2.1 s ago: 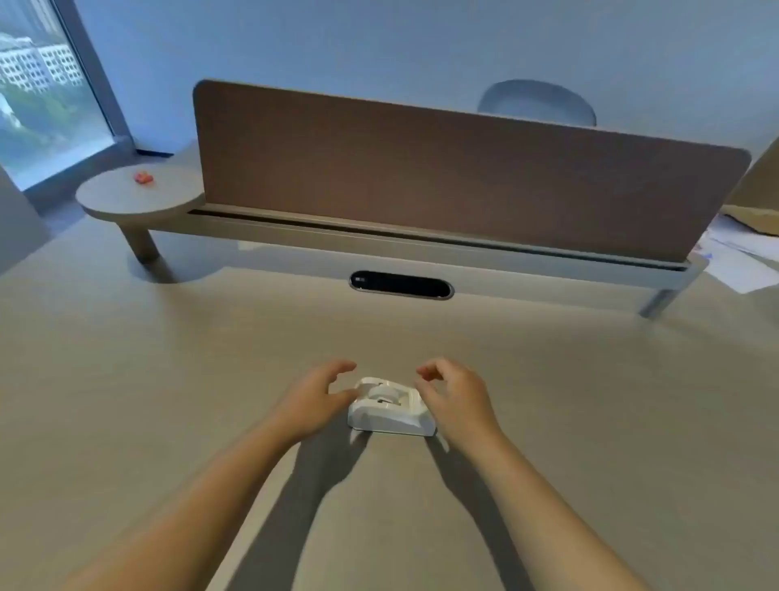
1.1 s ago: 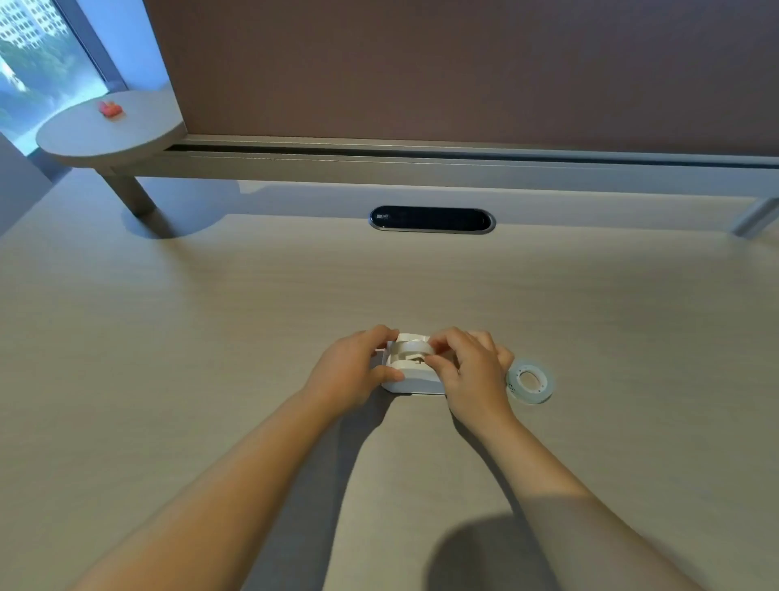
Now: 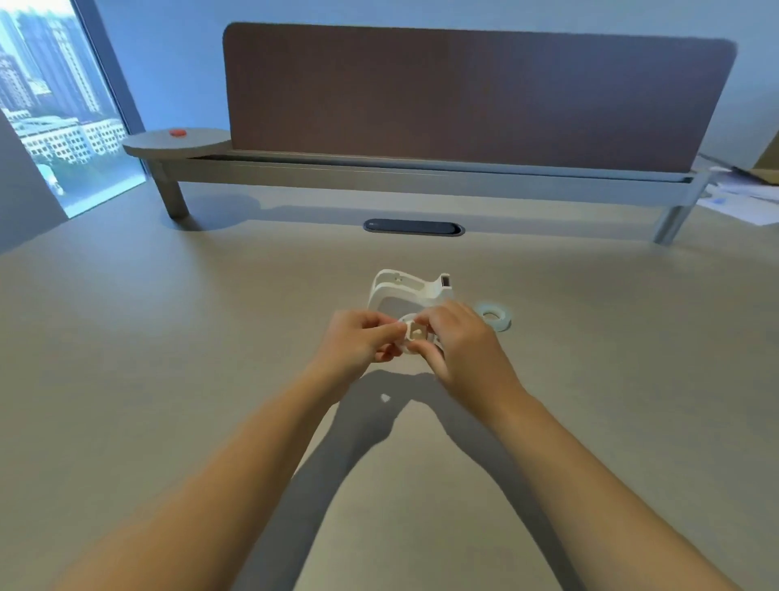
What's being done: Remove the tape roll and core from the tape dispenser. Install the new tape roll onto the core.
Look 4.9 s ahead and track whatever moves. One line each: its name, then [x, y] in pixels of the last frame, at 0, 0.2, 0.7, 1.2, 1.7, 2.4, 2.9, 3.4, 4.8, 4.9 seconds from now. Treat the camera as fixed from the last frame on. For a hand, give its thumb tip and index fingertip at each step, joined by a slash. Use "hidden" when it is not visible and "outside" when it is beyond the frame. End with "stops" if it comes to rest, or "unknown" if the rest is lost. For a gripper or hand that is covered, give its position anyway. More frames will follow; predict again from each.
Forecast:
thin white used tape roll: [411, 333] [411, 336] [429, 363] stops
white plastic dispenser core: [416, 333] [418, 334] [482, 335] [543, 340] [550, 336] [457, 322] [450, 323] [454, 329] [453, 325] [457, 322]
full bluish clear tape roll: [492, 317] [492, 317] [492, 317] [493, 317] [497, 314] [443, 325] [439, 324] [451, 327] [450, 324] [455, 318]
left hand: [408, 323]/[413, 338] [408, 318]/[413, 336] [420, 338]/[420, 344] [485, 321]/[488, 306] [503, 315]/[499, 317] [440, 313]/[453, 319] [436, 315]/[443, 323] [441, 310]/[460, 314] [446, 314]/[445, 306] [445, 317]/[448, 307]
right hand: [407, 342]/[411, 329] [407, 336]/[414, 315] [477, 328]/[477, 312] [543, 337]/[542, 323] [549, 334]/[547, 318] [458, 318]/[457, 311] [444, 321]/[448, 313] [459, 305]/[459, 317] stops

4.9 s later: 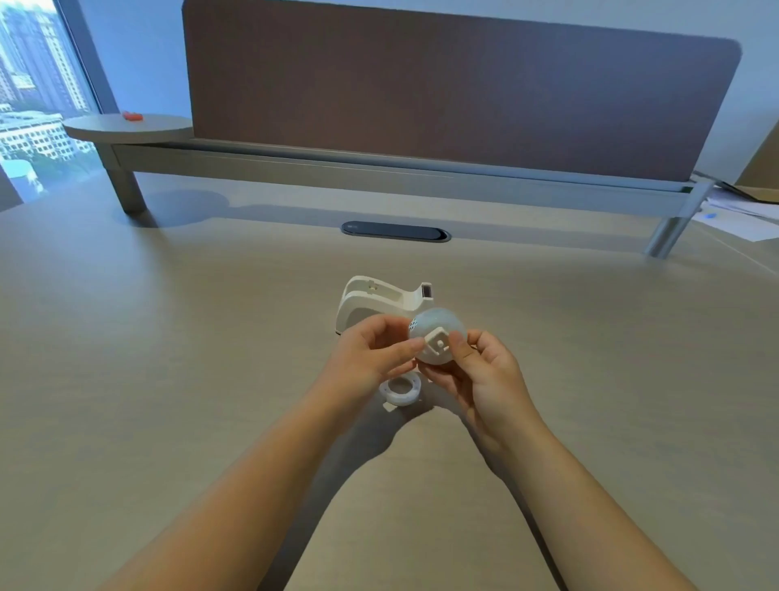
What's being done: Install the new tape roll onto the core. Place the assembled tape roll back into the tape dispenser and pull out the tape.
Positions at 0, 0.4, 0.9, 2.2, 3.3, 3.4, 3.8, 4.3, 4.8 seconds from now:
white plastic dispenser core: [437, 341] [421, 345] [365, 289] [372, 291] stops
full bluish clear tape roll: [436, 335] [425, 336] [367, 285] stops
left hand: [423, 334]/[427, 323] [405, 328]/[409, 321] [353, 276]/[356, 278] [364, 269]/[373, 274] [372, 300]/[360, 270] stops
right hand: [442, 327]/[434, 337] [424, 341]/[438, 339] [405, 300]/[407, 296] [375, 304]/[388, 278] [379, 259]/[377, 273] [381, 255]/[378, 268] [381, 250]/[392, 279] [394, 264]/[398, 271] [422, 271]/[430, 275]

